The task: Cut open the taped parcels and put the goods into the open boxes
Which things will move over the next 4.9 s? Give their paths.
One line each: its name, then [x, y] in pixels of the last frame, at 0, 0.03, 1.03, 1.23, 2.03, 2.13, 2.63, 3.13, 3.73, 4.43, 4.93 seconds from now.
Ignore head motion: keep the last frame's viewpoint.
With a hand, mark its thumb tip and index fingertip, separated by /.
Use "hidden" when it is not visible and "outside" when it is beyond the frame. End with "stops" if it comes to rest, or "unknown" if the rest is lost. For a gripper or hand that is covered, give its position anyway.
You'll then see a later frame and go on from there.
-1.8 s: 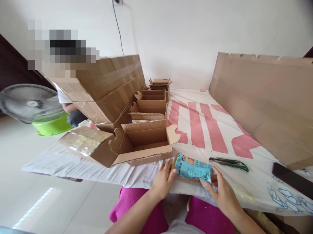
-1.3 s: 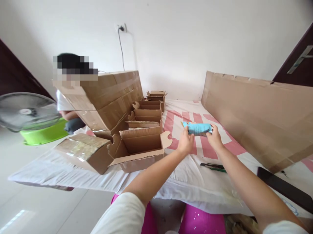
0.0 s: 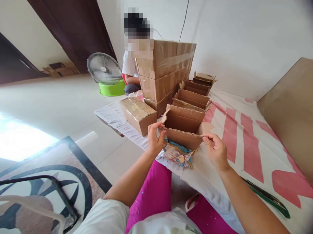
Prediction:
left hand: [164, 130]/[160, 122] [164, 128]/[161, 121] [183, 139]/[186, 138] [184, 135]/[186, 137] [180, 130]/[181, 133] [180, 130]/[181, 132] [185, 133]/[181, 128] [179, 128]/[178, 132] [174, 130]/[174, 127] [175, 128]/[176, 130] [169, 128]/[172, 130]
right hand: [205, 137]/[204, 135] [205, 135]/[204, 134] [203, 130]/[201, 130] [202, 131]/[200, 130] [202, 132]/[200, 132] [202, 133]/[200, 132] [202, 134]/[200, 134] stops

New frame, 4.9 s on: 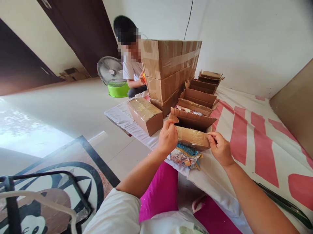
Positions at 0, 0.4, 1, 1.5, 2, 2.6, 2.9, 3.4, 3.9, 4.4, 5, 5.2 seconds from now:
strip of clear tape: hidden [176, 130] [168, 127] [158, 129] [178, 145] hidden hidden hidden hidden hidden hidden hidden
left hand: [175, 129]/[178, 130] [170, 125]/[169, 131] [167, 122]/[162, 127] [157, 122]/[152, 126] [179, 145]/[180, 146] [199, 141]/[198, 141] [194, 135]/[195, 138] [192, 137]/[192, 136] [194, 148]/[197, 142] [191, 140]/[188, 143] [188, 127]/[189, 127] [187, 128]/[187, 122]
right hand: [209, 136]/[207, 135] [209, 136]/[207, 135] [209, 136]/[208, 135] [218, 134]/[217, 133] [210, 136]/[210, 132] [207, 135]/[206, 131] [207, 137]/[205, 133] [206, 138]/[205, 134] [207, 136]/[207, 132] [209, 136]/[207, 133] [204, 129]/[203, 125] [205, 132]/[201, 130]

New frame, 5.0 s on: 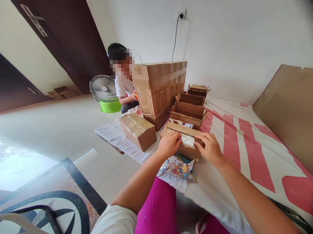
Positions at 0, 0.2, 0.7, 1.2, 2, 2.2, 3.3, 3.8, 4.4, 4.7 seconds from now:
blue printed snack bag: [177, 167] [177, 167] [177, 167] [177, 167] [177, 167] [177, 167] [177, 167] [177, 167] [199, 182] [223, 153]
strip of clear tape: hidden hidden hidden [201, 190] outside outside hidden hidden hidden hidden
left hand: [181, 140]/[181, 139] [180, 141]/[179, 135] [181, 143]/[179, 142] [200, 199]/[204, 187] outside outside outside [189, 181]/[194, 172] [191, 173]/[187, 172] [216, 150]/[214, 149]
right hand: [196, 141]/[195, 136] [197, 143]/[194, 141] [197, 144]/[194, 141] [196, 197]/[196, 197] outside outside unknown

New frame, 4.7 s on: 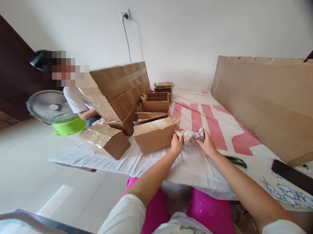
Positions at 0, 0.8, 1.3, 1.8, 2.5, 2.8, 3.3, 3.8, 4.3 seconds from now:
blue printed snack bag: [190, 136] [163, 149] [144, 154] [147, 147] [148, 127] [148, 128] [144, 128] stops
open cardboard box with tabbed flaps: [155, 134] [155, 134] [155, 134] [144, 129] [148, 115] [148, 115] [144, 115] stops
small taped cardboard parcel: [104, 140] [104, 140] [104, 140] [104, 140] [104, 140] [104, 140] [104, 140] [148, 148] [196, 157]
open brown cardboard box: [154, 110] [154, 110] [154, 110] [154, 110] [153, 102] [153, 102] [149, 103] stops
left hand: [182, 134]/[181, 135] [152, 145]/[152, 146] [147, 157]/[137, 149] [155, 152]/[145, 139] [156, 132]/[147, 122] [156, 132]/[145, 124] [120, 124]/[116, 119] unknown
right hand: [197, 141]/[202, 131] [172, 152]/[172, 142] [164, 154]/[161, 150] [163, 154]/[161, 152] [164, 154]/[161, 152] [164, 154]/[161, 153] [163, 154]/[162, 155] [165, 143]/[163, 145] [210, 143]/[210, 142]

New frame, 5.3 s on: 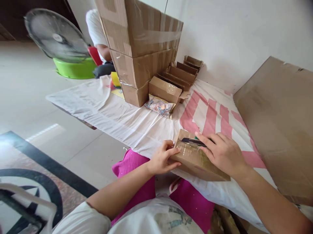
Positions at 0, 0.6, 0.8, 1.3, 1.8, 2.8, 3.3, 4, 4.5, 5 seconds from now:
small taped cardboard parcel: [201, 158] [198, 157] [200, 156] [200, 155] [202, 155] [203, 152] [203, 153] [201, 152] [201, 148] [199, 155]
green utility knife: [197, 142] [203, 143] [221, 151] [252, 164] [234, 185] [229, 165] [227, 154] [240, 161] [229, 169] [236, 183]
left hand: [180, 163]/[181, 149] [179, 162]/[181, 149] [179, 162]/[180, 149] [179, 160]/[180, 148] [178, 161]/[181, 150] [184, 158]/[187, 146] [185, 158]/[187, 146] [184, 157]/[186, 147] [184, 165]/[194, 167] [185, 188]/[188, 182]
right hand: [203, 145]/[197, 134] [214, 145]/[197, 139] [235, 154]/[213, 147] [269, 172]/[253, 160] [229, 163]/[224, 163] [221, 170]/[220, 167] [237, 159]/[221, 150] [253, 168]/[236, 157] [227, 170]/[225, 161] [220, 173]/[220, 160]

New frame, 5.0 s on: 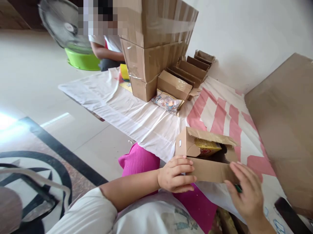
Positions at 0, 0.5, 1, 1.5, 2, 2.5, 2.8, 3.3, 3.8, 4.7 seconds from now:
small white label: [180, 143] [179, 142] [176, 142] [205, 181] [206, 206] hidden hidden hidden [220, 197] [212, 187]
blue and white stickers: hidden hidden hidden outside [276, 222] [261, 218] [262, 217] [265, 216] [224, 204] [217, 199]
left hand: [191, 189]/[195, 183] [181, 146]/[178, 139] [174, 142]/[171, 144] [196, 177]/[201, 184] [198, 208]/[200, 217] [206, 203]/[212, 214] [208, 198]/[212, 208] [203, 198]/[207, 207] [224, 210]/[217, 197] [219, 198]/[209, 195]
right hand: [229, 177]/[230, 164] [214, 171]/[218, 161] [217, 176]/[219, 164] [234, 196]/[232, 196] [258, 202]/[256, 199] [263, 219]/[264, 217] [261, 220]/[264, 213] [268, 217]/[270, 215] [230, 202]/[231, 200] [291, 227]/outside

